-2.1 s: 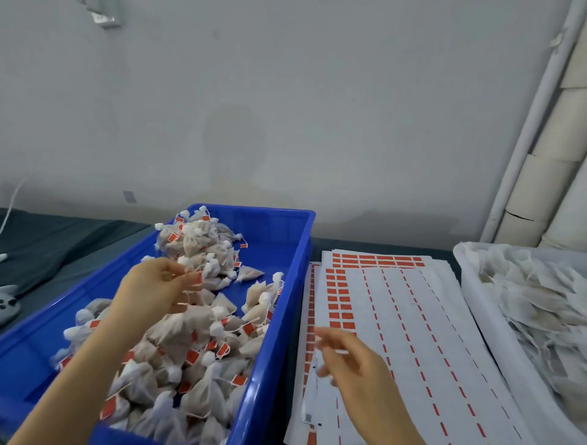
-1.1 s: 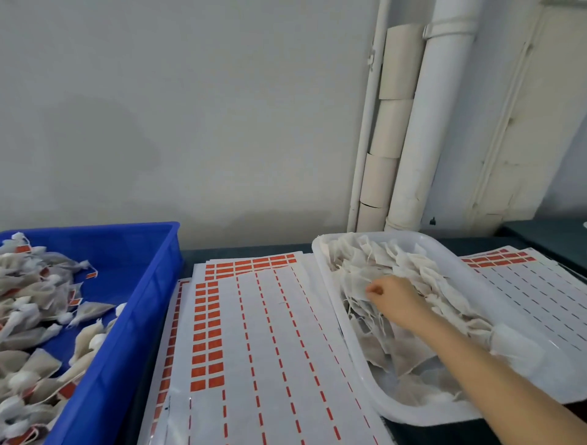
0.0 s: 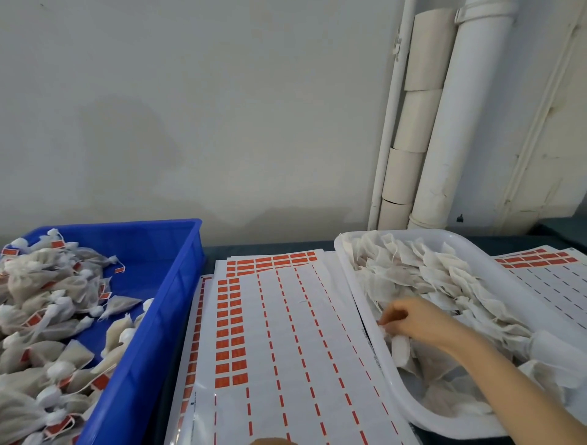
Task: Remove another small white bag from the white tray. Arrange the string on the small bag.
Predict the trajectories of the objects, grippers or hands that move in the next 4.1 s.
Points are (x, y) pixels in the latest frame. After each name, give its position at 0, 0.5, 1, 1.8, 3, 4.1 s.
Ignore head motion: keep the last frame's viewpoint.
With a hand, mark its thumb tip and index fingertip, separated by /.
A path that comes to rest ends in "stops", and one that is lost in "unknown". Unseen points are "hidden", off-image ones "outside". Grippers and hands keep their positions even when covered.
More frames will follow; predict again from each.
small white drawstring bag: (390, 319) (374, 316) (346, 309) (235, 414) (251, 409) (238, 417)

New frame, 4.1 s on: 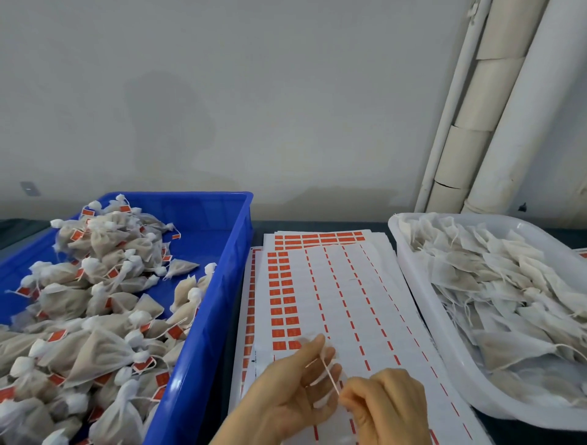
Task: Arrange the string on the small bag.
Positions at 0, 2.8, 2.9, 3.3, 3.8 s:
small white drawstring bag: (310, 376) hidden (330, 395) (328, 395) (336, 397)

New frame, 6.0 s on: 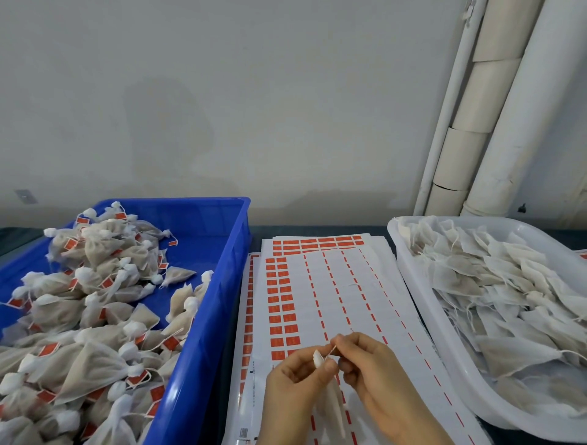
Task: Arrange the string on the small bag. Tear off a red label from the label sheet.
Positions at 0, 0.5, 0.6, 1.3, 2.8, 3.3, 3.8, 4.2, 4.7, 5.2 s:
small white drawstring bag: (330, 404) (330, 412) (330, 413) (327, 413) (300, 419) (296, 425) (288, 418) (276, 417) (289, 416) (279, 420)
left hand: (340, 361)/(334, 345) (344, 377)/(330, 352) (345, 378)/(332, 353) (347, 366)/(352, 368) (294, 388)/(291, 359) (298, 368)/(303, 371) (259, 367)/(267, 358) (255, 352)/(262, 355) (275, 352)/(253, 344) (279, 357)/(264, 353)
right hand: (334, 338)/(325, 351) (343, 333)/(342, 348) (345, 333)/(346, 348) (351, 327)/(355, 344) (312, 325)/(310, 335) (290, 320)/(287, 323) (287, 337)/(289, 320) (280, 368)/(295, 328) (290, 363)/(304, 328) (299, 359)/(312, 328)

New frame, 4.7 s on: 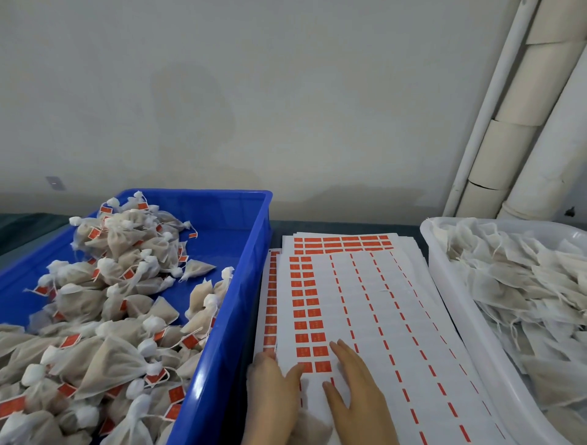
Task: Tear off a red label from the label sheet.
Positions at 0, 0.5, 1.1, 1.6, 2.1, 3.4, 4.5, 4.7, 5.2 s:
small white drawstring bag: (310, 428) (300, 433) (300, 423) (305, 423) (307, 425) (308, 426) (307, 427) (306, 426) (301, 416)
red label: (314, 367) (314, 367) (314, 367) (319, 355) (323, 356) (325, 358) (323, 355) (332, 353) (374, 337)
white sheet of red labels: (372, 341) (377, 345) (377, 338) (378, 337) (380, 337) (382, 342) (379, 338) (379, 337) (376, 327)
left hand: (297, 358)/(274, 347) (301, 363)/(285, 358) (298, 350)/(302, 353) (309, 350)/(317, 348) (310, 348)/(316, 348) (312, 349)/(316, 349) (309, 354)/(313, 349) (306, 352)/(310, 348) (298, 343)/(301, 338)
right hand: (312, 371)/(328, 334) (322, 368)/(336, 335) (303, 365)/(310, 339) (307, 366)/(314, 349) (317, 355)/(321, 351) (318, 355)/(323, 352) (320, 354)/(328, 354) (334, 347)/(335, 352) (378, 341)/(376, 342)

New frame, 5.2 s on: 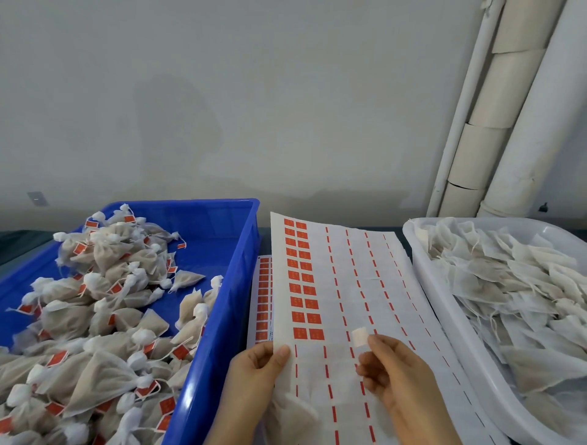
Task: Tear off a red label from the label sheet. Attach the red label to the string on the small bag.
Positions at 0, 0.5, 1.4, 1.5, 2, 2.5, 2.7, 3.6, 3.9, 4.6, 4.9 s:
small white drawstring bag: (293, 418) (281, 412) (327, 420) (328, 421) (333, 418) (344, 409) (345, 405) (350, 401) (346, 398) (334, 396) (331, 395)
red label: (360, 337) (373, 333) (352, 287) (358, 286) (379, 296) (342, 327) (342, 322) (341, 320) stops
white sheet of red labels: (360, 326) (358, 349) stops
left hand: (288, 346)/(291, 342) (268, 332)/(249, 308) (333, 340)/(336, 344) (332, 338)/(336, 345) (333, 331)/(340, 334) (339, 326)/(346, 321) (335, 326)/(343, 314) (345, 328)/(342, 308) (343, 328)/(334, 303) (338, 328)/(329, 304) (340, 329)/(333, 306)
right hand: (365, 340)/(363, 341) (365, 346)/(369, 339) (320, 322)/(378, 259) (326, 316)/(386, 258) (380, 297)/(381, 289) (341, 327)/(344, 319) (341, 323)/(348, 314) (345, 314)/(347, 313) (340, 313)/(344, 310) stops

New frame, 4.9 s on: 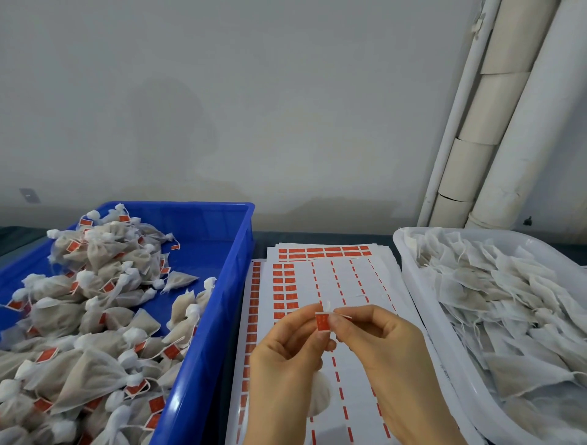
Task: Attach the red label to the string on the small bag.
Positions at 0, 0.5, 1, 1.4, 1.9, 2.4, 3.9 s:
red label: (327, 321) (326, 317) (326, 334) (332, 340) (333, 340) (330, 336) (324, 327)
left hand: (329, 330)/(323, 308) (324, 326)/(320, 308) (319, 324)/(301, 318) (323, 335)/(324, 332) (335, 334)/(331, 319) (328, 331)/(329, 320) (315, 319)/(331, 321)

